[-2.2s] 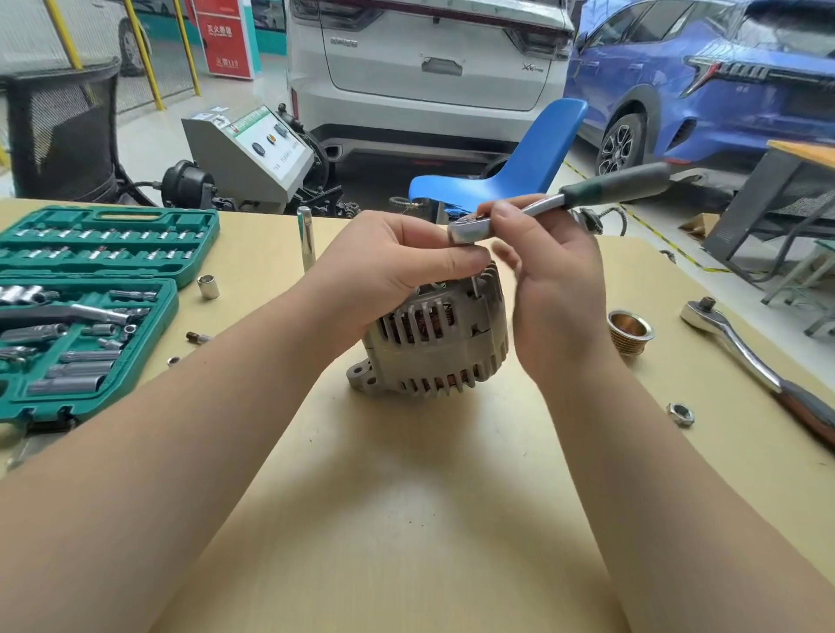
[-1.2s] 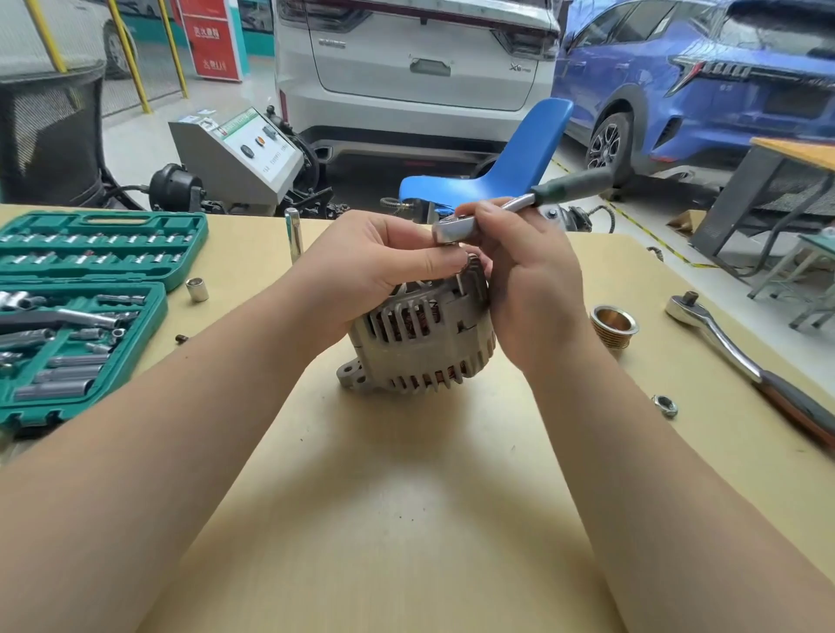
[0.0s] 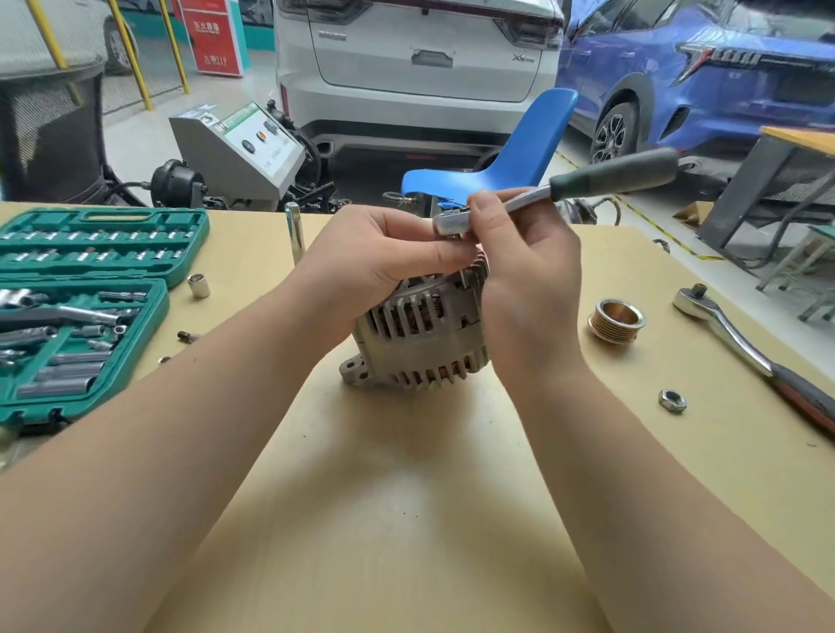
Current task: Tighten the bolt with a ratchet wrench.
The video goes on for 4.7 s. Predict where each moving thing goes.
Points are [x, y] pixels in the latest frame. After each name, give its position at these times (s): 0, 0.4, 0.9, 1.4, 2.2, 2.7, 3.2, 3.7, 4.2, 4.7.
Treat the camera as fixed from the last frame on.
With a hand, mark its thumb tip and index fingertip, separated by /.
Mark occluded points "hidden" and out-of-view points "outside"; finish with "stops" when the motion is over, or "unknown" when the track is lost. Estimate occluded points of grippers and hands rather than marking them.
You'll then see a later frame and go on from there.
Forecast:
small ratchet wrench with green-grey handle: [548, 192] [525, 194] [523, 193] [532, 182] [550, 193] [537, 185] [531, 182] [519, 185] [515, 190] [510, 191]
right hand: [483, 199]/[470, 209] [486, 202]/[458, 214] [483, 197]/[455, 212] [478, 196]/[462, 208] [487, 198]/[473, 206] [481, 200]/[467, 210] [478, 199]/[456, 217] [476, 199]/[450, 221] [479, 203]/[447, 226] [477, 202]/[446, 227]

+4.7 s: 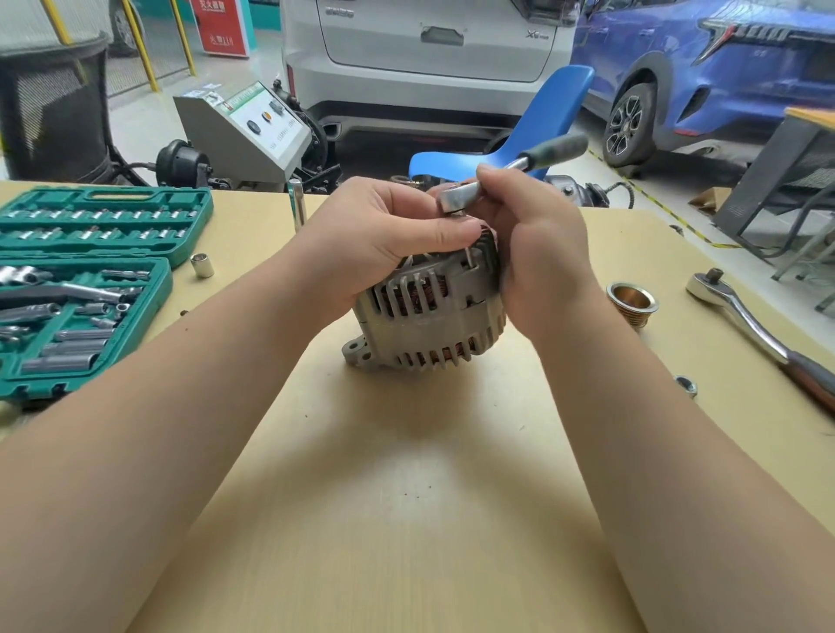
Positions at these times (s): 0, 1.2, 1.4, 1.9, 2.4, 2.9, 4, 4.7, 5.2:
small ratchet wrench with green-grey handle: [519, 164] [551, 162] [558, 169] [554, 157] [561, 178] [566, 173] [567, 176] [559, 169] [557, 169]
right hand: [484, 176]/[452, 203] [489, 177]/[466, 194] [485, 177]/[470, 189] [488, 167]/[471, 178] [489, 180]/[474, 194] [501, 174]/[477, 196] [496, 174]/[477, 188] [487, 173]/[472, 190] [491, 172]/[473, 198]

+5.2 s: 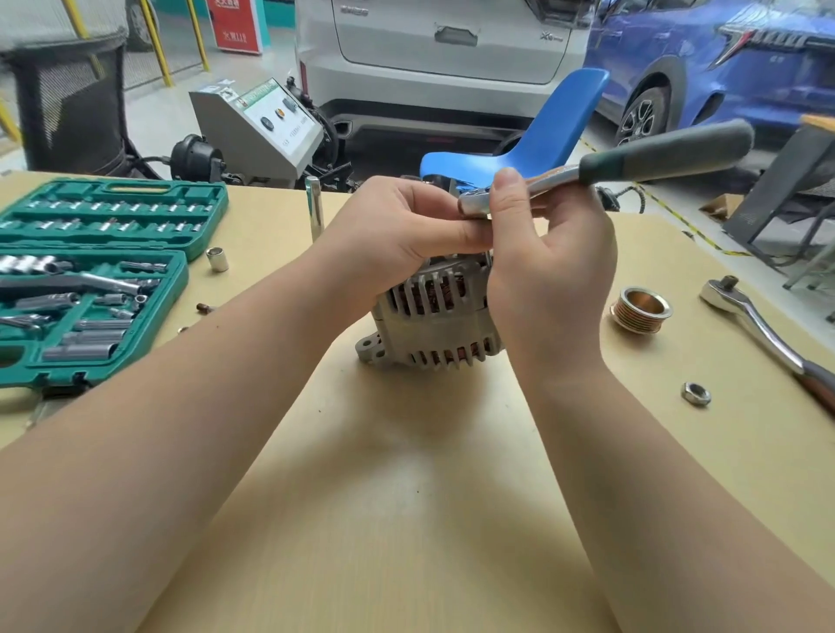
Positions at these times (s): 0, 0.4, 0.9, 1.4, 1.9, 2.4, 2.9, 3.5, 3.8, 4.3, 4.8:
small ratchet wrench with green-grey handle: [581, 171] [585, 170] [575, 174] [545, 168] [551, 169] [577, 166] [583, 167] [572, 164] [590, 176] [576, 168] [566, 162]
right hand: [514, 173]/[495, 198] [518, 176]/[496, 189] [524, 177]/[492, 189] [512, 179]/[474, 198] [511, 174]/[480, 188] [513, 174]/[489, 183] [512, 173]/[494, 188] [511, 173]/[485, 188] [515, 180]/[498, 190] [514, 177]/[494, 191] [511, 179]/[485, 192]

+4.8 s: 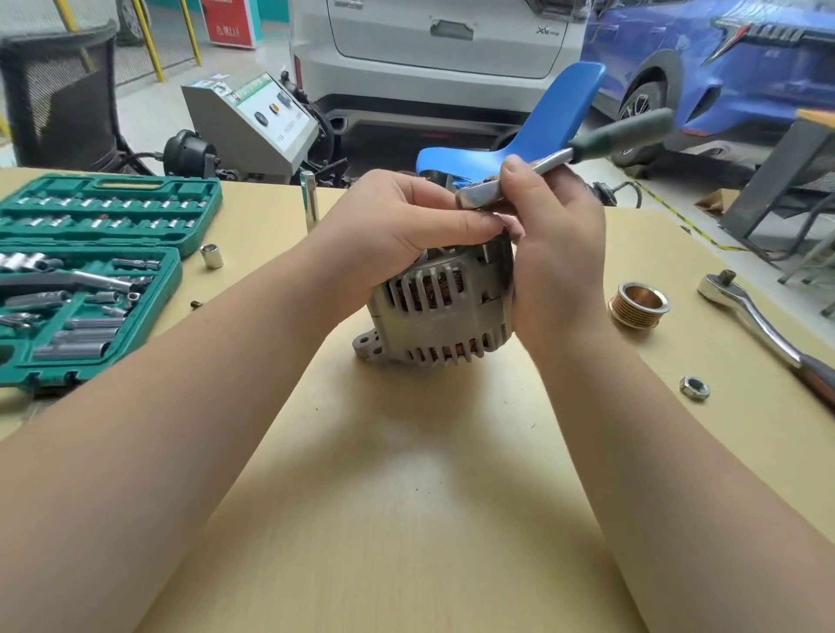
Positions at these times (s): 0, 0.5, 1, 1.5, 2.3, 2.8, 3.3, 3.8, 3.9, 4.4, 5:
small ratchet wrench with green-grey handle: [566, 155] [552, 163] [549, 164] [551, 162] [587, 165] [589, 165] [560, 154] [559, 163] [585, 161] [569, 155] [581, 164]
right hand: [510, 172]/[484, 186] [509, 177]/[475, 192] [510, 173]/[477, 190] [510, 165]/[478, 185] [508, 172]/[500, 179] [519, 168]/[506, 178] [510, 171]/[482, 188] [512, 176]/[482, 189] [515, 167]/[502, 177] [510, 168]/[492, 185] [509, 170]/[502, 184]

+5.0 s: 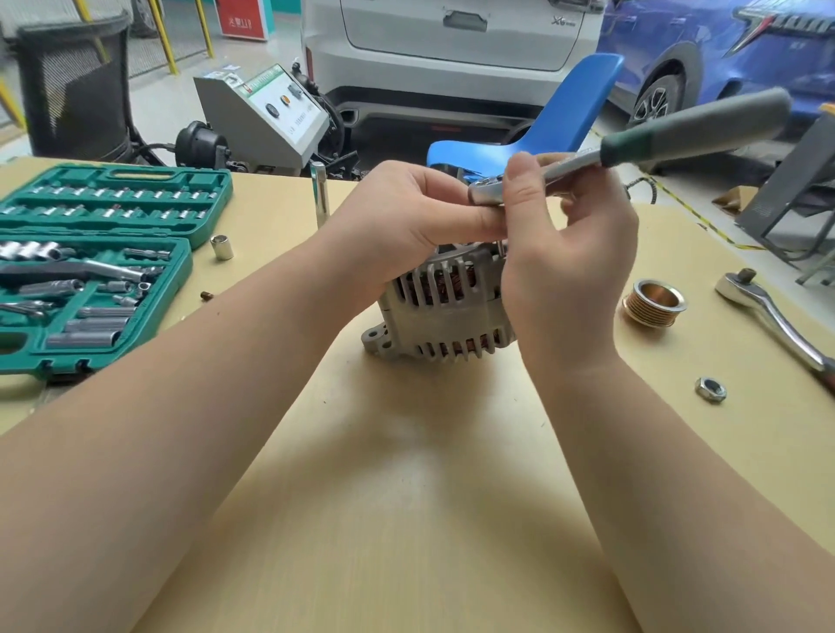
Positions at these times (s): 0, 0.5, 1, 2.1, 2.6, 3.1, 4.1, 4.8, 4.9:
small ratchet wrench with green-grey handle: [601, 154] [608, 157] [608, 156] [609, 153] [610, 154] [599, 151] [574, 154] [613, 171] [605, 153]
right hand: [525, 161]/[517, 175] [527, 158]/[513, 176] [523, 166]/[515, 178] [531, 159]/[521, 167] [533, 159]/[519, 170] [531, 160]/[511, 172] [528, 162]/[496, 178] [535, 164]/[523, 183] [536, 156]/[517, 172]

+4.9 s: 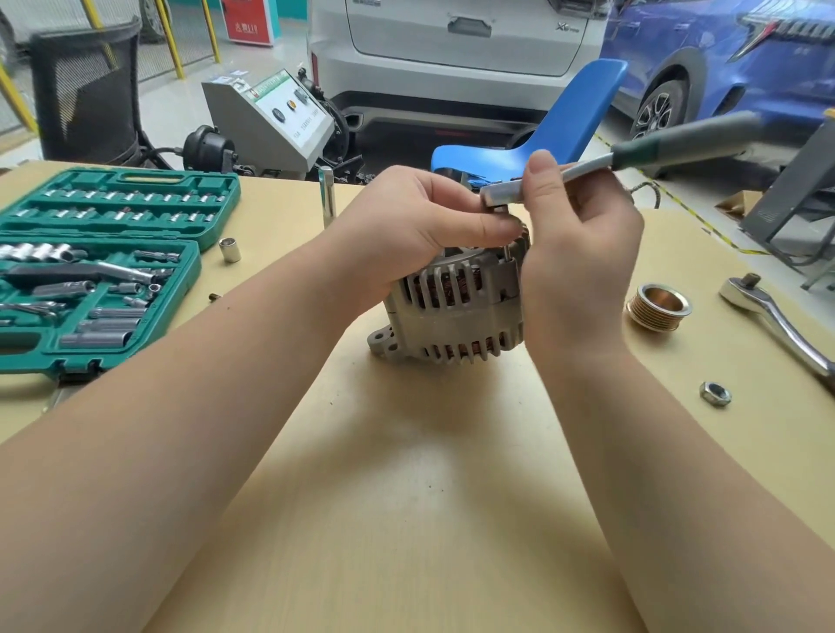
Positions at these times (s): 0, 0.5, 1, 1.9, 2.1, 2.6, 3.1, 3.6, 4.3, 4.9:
small ratchet wrench with green-grey handle: [611, 159] [614, 164] [621, 169] [599, 161] [594, 160] [578, 160] [588, 155] [602, 152] [580, 165] [608, 159]
left hand: [517, 242]/[501, 235] [524, 240]/[508, 238] [518, 229]/[484, 172] [516, 223]/[496, 194] [518, 224]/[499, 187] [517, 223]/[501, 191] [521, 224]/[494, 200] [520, 220]/[495, 200] [518, 221]/[501, 193] [514, 217]/[503, 193]

